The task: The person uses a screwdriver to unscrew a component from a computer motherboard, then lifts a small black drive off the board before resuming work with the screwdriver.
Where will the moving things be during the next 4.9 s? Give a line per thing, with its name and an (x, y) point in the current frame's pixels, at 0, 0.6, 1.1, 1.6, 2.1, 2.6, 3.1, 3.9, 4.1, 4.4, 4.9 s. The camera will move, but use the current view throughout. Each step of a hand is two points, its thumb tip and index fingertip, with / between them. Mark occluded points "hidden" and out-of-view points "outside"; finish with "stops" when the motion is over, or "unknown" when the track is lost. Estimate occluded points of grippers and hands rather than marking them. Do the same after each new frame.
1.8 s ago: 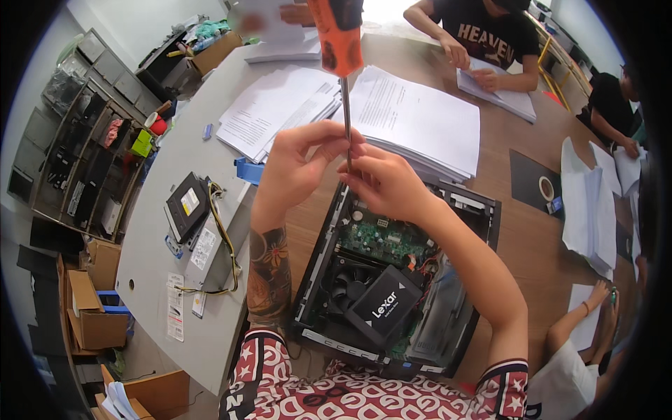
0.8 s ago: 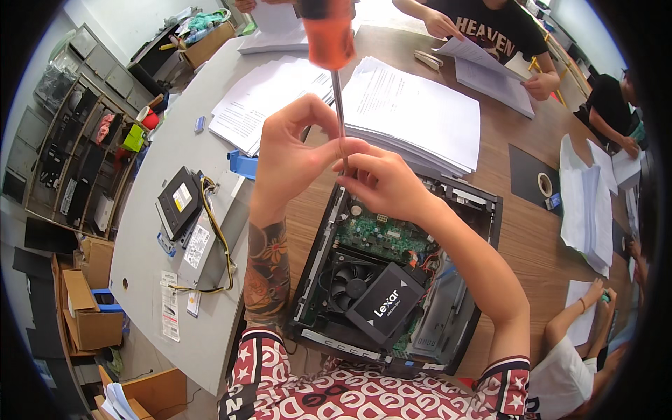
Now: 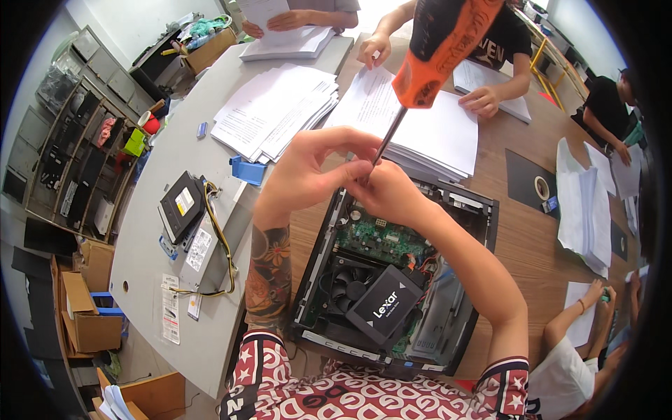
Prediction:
orange and black screwdriver: (414, 92) (340, 55) (336, 55) (340, 66) (333, 64) (350, 75) (348, 76) (341, 65) (334, 62) (361, 59) (338, 67)
left hand: (366, 164)/(376, 145) (361, 137)/(343, 121) (356, 135)/(357, 115) (363, 142)/(342, 123) (352, 142)/(353, 121) (362, 148)/(363, 135) (354, 137)/(357, 119) (321, 116)/(309, 114) (316, 116)/(299, 110) (324, 122)/(306, 110) (335, 128)/(322, 114)
right hand: (344, 186)/(345, 177) (345, 179)/(346, 169) (346, 177)/(343, 166) (343, 181)/(343, 172) (344, 182)/(340, 171) (341, 185)/(349, 174) (343, 181)/(356, 174) (344, 175)/(339, 168) (340, 176)/(338, 164) (342, 173)/(356, 171) (341, 176)/(338, 170)

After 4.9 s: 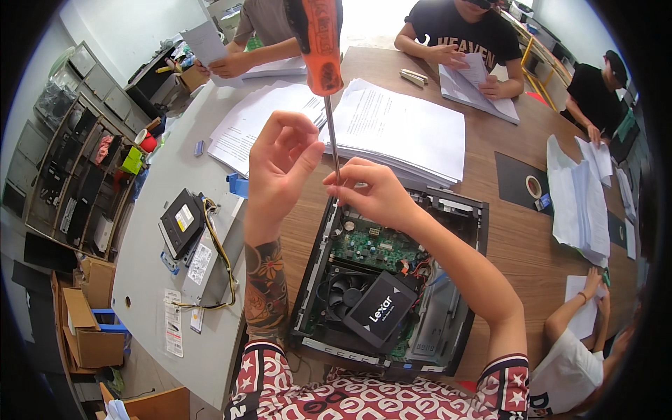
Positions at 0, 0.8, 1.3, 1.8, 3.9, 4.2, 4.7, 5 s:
left hand: (323, 144)/(310, 131) (347, 161)/(338, 148) (339, 151)/(339, 138) (310, 134)/(294, 124) (340, 145)/(338, 130) (345, 153)/(338, 145) (345, 153)/(347, 143) (344, 154)/(334, 141)

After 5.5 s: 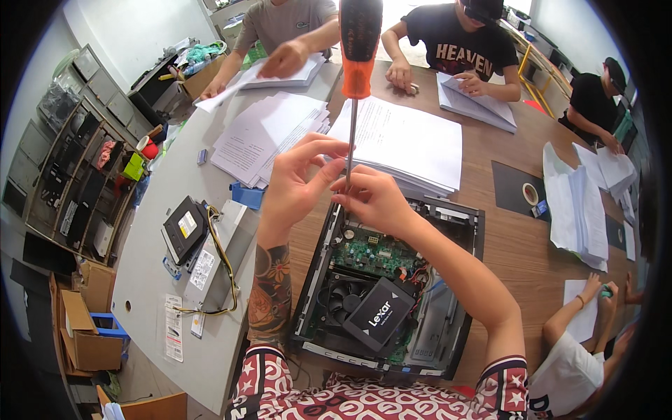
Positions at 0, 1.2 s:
orange and black screwdriver: (356, 88) (312, 105)

